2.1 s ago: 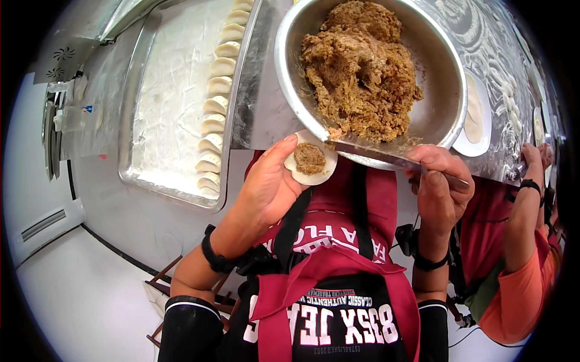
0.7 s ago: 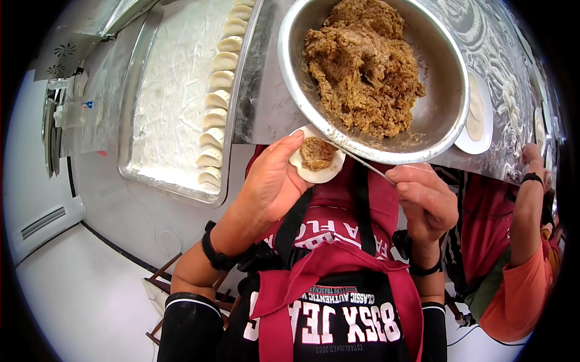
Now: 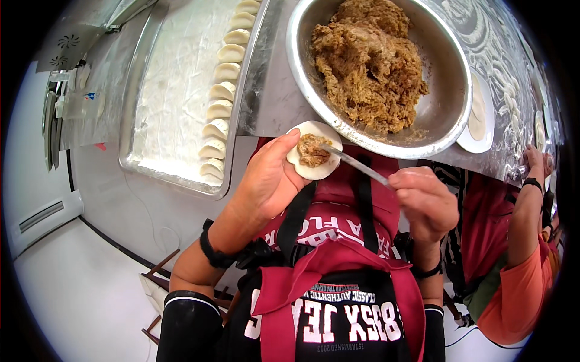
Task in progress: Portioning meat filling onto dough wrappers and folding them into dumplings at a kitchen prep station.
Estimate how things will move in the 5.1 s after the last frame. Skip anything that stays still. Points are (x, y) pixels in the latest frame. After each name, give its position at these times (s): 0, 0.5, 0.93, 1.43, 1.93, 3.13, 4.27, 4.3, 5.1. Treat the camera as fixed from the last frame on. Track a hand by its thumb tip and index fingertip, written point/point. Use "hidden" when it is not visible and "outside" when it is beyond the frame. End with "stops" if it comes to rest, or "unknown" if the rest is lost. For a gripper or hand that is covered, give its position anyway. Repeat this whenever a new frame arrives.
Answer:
filled dumpling wrapper: (314, 151) (317, 161) (314, 156) (325, 153) (340, 162) (337, 143) (328, 144) (328, 143) (329, 150)
flat metal filling spatula: (362, 167) (377, 167) (389, 162) (416, 134) (439, 170) stops
left hand: (295, 126)/(318, 123) (303, 132)/(328, 135) (297, 129)/(319, 129) (306, 125)/(332, 119) (320, 132)/(351, 129) (348, 157)/(347, 114) (346, 160)/(340, 107) (345, 159)/(339, 107) (343, 158)/(346, 114)
right hand: (395, 196)/(397, 189) (415, 169)/(410, 158) (438, 167)/(435, 154) (414, 167)/(424, 148) (356, 180)/(364, 170) (354, 158)/(370, 128) (347, 145)/(356, 130) stops

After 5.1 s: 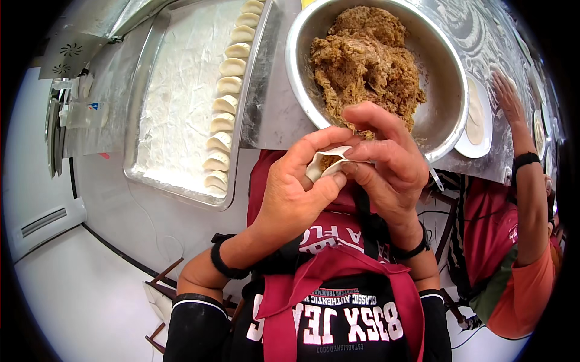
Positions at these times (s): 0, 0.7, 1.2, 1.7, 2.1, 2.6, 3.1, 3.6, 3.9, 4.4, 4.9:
filled dumpling wrapper: (328, 163) (342, 159) (333, 156) (335, 163) (335, 156) (336, 166) (336, 153) (342, 163) (338, 153) (338, 159) (343, 154)
left hand: (342, 171)/(344, 128) (341, 171)/(348, 128) (339, 166)/(343, 126) (342, 170)/(349, 129) (341, 165)/(345, 127) (341, 171)/(351, 132) (343, 159)/(343, 121) (343, 166)/(348, 129) (342, 158)/(343, 122) (341, 164)/(346, 129) (341, 157)/(345, 130)

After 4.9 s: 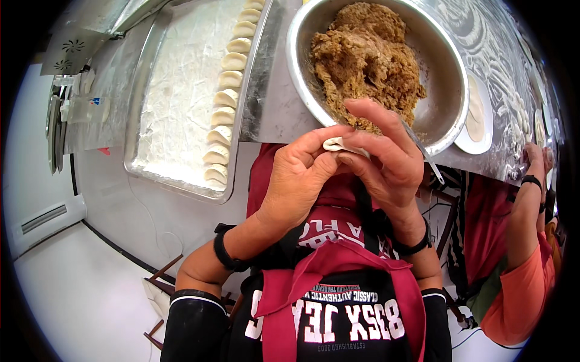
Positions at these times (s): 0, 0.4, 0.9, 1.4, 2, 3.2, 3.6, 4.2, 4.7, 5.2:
filled dumpling wrapper: (343, 146) (339, 152) (350, 147) (347, 152) (356, 171) (356, 175) (358, 181) (357, 170) (360, 183) (341, 163)
left hand: (341, 149)/(344, 122) (339, 157)/(349, 123) (341, 151)/(356, 122) (329, 138)/(362, 128) (318, 132)/(361, 138) (332, 145)/(356, 139) (319, 134)/(361, 148) unknown
right hand: (347, 148)/(355, 135) (347, 152)/(354, 142) (350, 151)/(356, 137) (348, 154)/(353, 142) (349, 162)/(349, 148) (348, 162)/(347, 148) (348, 165)/(348, 153) (347, 167)/(343, 149) (343, 171)/(339, 157) (343, 164)/(344, 149)

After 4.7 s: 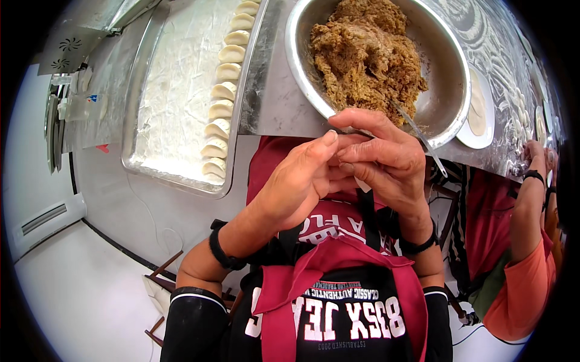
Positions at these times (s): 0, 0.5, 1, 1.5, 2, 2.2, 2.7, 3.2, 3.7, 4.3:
filled dumpling wrapper: (362, 176) (343, 155) (357, 146) (345, 151) (344, 145) (342, 146) (336, 141) (344, 139) (347, 139) (350, 144)
left hand: (327, 128)/(369, 139) (323, 116)/(363, 119) (328, 107)/(372, 111) (321, 102)/(364, 97) (323, 104)/(361, 97) (320, 104)/(359, 97) (317, 102)/(351, 96) (322, 104)/(355, 102) (325, 108)/(359, 106) (329, 114)/(366, 113)
right hand: (345, 163)/(341, 149) (345, 156)/(346, 140) (349, 151)/(351, 134) (347, 146)/(351, 124) (346, 136)/(347, 112) (344, 140)/(346, 114) (336, 138)/(342, 107) (340, 142)/(346, 104) (335, 153)/(346, 101) (355, 152)/(362, 102)

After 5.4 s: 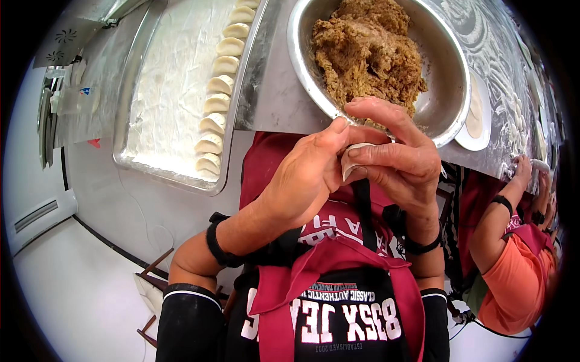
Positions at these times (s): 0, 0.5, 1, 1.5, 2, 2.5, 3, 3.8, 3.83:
filled dumpling wrapper: (354, 159) (355, 166) (374, 173) (370, 183) (174, 145) (170, 160) (174, 168) (183, 166) (183, 166)
left hand: (336, 116)/(379, 129) (337, 118)/(377, 127) (345, 125)/(385, 140) (360, 137)/(383, 140) (204, 141)/(211, 119) (180, 151)/(186, 139) (181, 157)/(190, 144) (173, 159)/(181, 141) (170, 160)/(176, 140)
right hand: (356, 175)/(355, 148) (358, 165)/(358, 147) (359, 167)/(360, 145) (355, 173)/(353, 145) (377, 160)/(383, 141) (382, 151)/(384, 135) (382, 152)/(382, 137) (418, 172)/(423, 164) (421, 175)/(428, 168)

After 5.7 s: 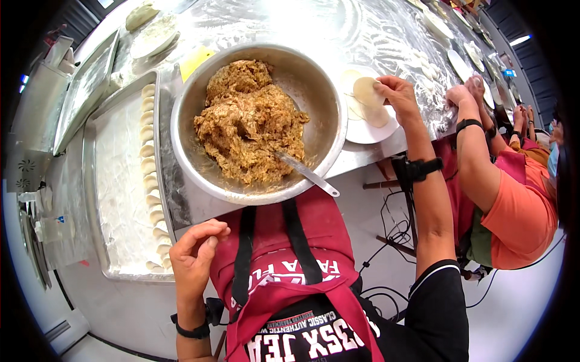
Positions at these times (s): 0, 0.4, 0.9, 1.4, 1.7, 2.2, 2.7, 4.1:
flat metal filling spatula: (308, 174) (308, 174) (308, 174) (308, 174) (308, 174) (287, 154) (290, 168) (249, 215)
round dough wrapper: (368, 93) (344, 126) (265, 208) (238, 218) (236, 222) (241, 223) (238, 219) (235, 206)
left hand: (215, 235)/(220, 225) (249, 214)/(259, 192) (257, 204)/(262, 182) (209, 207)/(239, 190) (227, 217)/(232, 196) (233, 215)/(240, 200) (226, 208)/(233, 196) (203, 195)/(230, 181)
right hand: (374, 80)/(373, 77) (365, 108)/(356, 95) (280, 200)/(269, 171) (259, 245)/(246, 226) (337, 196)/(333, 171) (304, 149)/(297, 143) (305, 161)/(298, 156) (305, 231)/(299, 224)

